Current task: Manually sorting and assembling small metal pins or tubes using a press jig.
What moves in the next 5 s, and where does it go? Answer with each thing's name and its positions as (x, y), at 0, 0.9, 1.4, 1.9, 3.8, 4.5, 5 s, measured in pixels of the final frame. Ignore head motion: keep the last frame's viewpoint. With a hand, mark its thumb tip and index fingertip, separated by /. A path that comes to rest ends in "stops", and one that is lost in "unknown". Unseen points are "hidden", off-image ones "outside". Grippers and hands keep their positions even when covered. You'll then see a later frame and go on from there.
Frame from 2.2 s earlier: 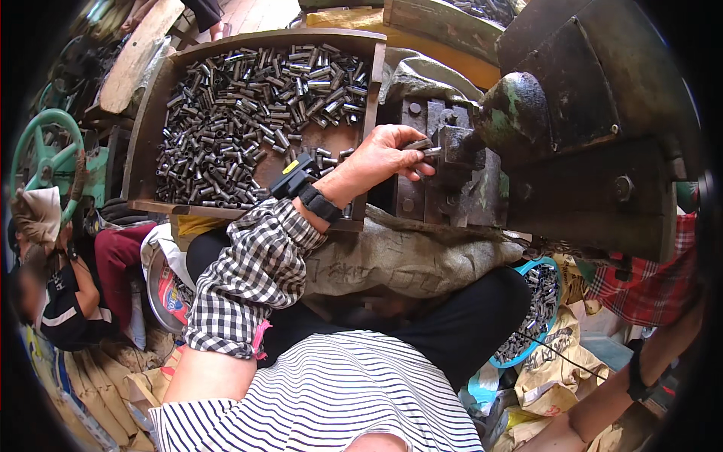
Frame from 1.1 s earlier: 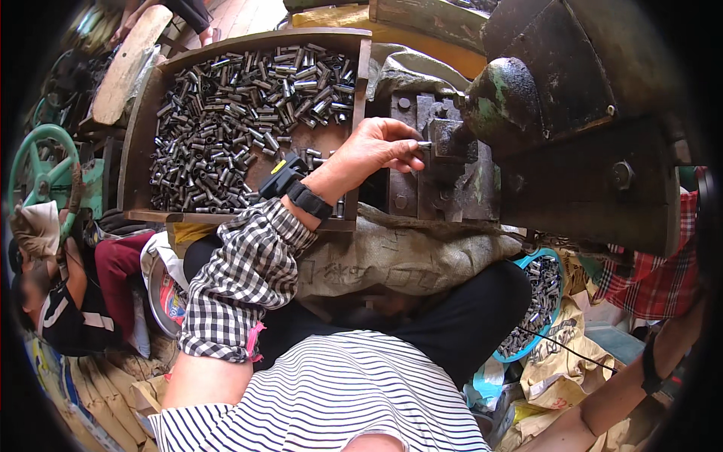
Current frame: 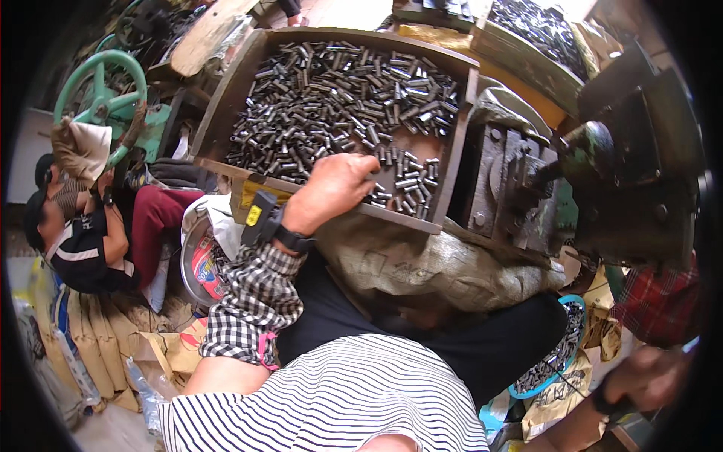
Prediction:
handful of small metal tubes: hidden hidden (414, 175) (413, 172) (412, 207) hidden hidden
small metal tube: hidden hidden (433, 183) (434, 183) (415, 226) hidden hidden
left hand: (376, 180)/(376, 169) (388, 182)/(392, 174) (421, 181)/(425, 166) (421, 182)/(421, 172) (416, 233)/(433, 206) (382, 199)/(385, 188) (388, 194)/(390, 183)

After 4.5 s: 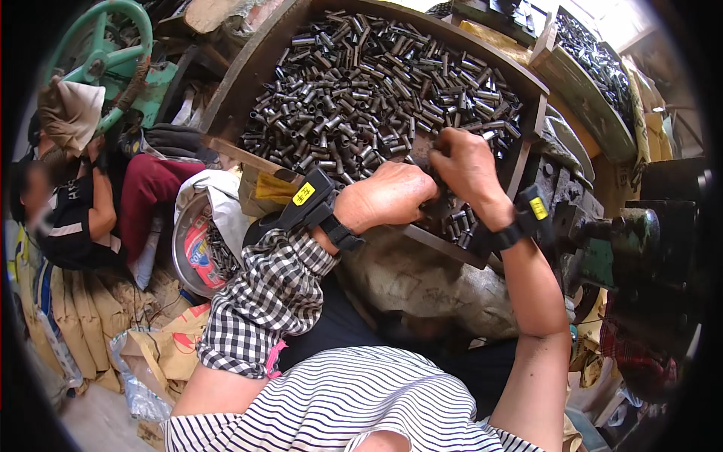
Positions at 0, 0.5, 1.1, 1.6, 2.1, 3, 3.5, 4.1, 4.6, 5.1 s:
handful of small metal tubes: hidden hidden (459, 189) (464, 189) (465, 184) (462, 199) (482, 213) hidden hidden hidden
left hand: (420, 214)/(423, 202) (426, 209)/(431, 197) (476, 198)/(474, 199) (474, 198)/(477, 198) (475, 192)/(478, 193) (481, 214)/(483, 202) (457, 224)/(493, 206) (426, 190)/(429, 176) (412, 209)/(415, 196) (415, 205)/(414, 193)
right hand: (442, 153)/(447, 146) (483, 218)/(488, 211) (497, 214)/(492, 210) (502, 210)/(494, 212) (504, 212)/(497, 213) (510, 213)/(502, 219) (488, 217)/(482, 223) (475, 150)/(474, 147) (469, 159)/(468, 156) (468, 205)/(476, 192)

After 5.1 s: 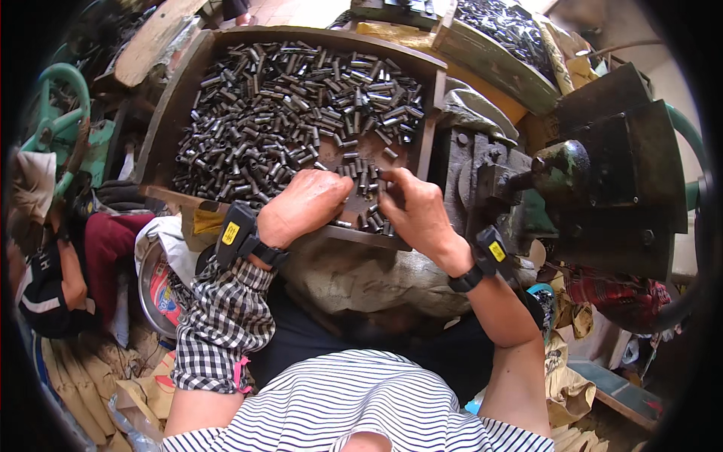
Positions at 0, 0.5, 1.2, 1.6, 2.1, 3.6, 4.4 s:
green press handwheel wrapped in red plaid cloth: (644, 282) (644, 282) (644, 282) (644, 282) (644, 282) (644, 282) (655, 228)
left hand: (340, 207)/(336, 195) (392, 199)/(395, 195) (387, 189)/(385, 187) (389, 184)/(393, 181) (392, 183)/(396, 182) (386, 195)/(388, 190) (389, 184)/(386, 176)
right hand: (386, 194)/(392, 179) (412, 193)/(413, 189) (429, 191)/(429, 184) (427, 191)/(424, 186) (430, 190)/(428, 187) (408, 198)/(408, 196) (617, 306)/(626, 295)

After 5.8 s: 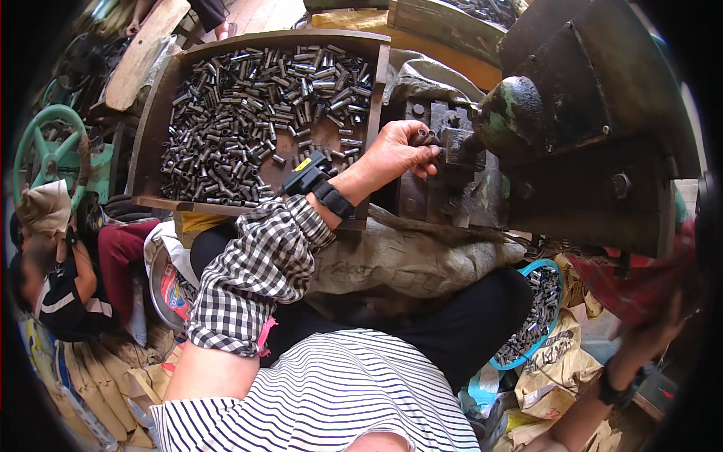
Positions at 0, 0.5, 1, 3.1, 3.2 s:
green press handwheel wrapped in red plaid cloth: (650, 277) (648, 282) (647, 286) (585, 290) (585, 290)
left hand: (438, 150)/(437, 148) (422, 155)/(422, 145) (431, 152)/(435, 148) (286, 186)/(287, 171) (289, 186)/(286, 173)

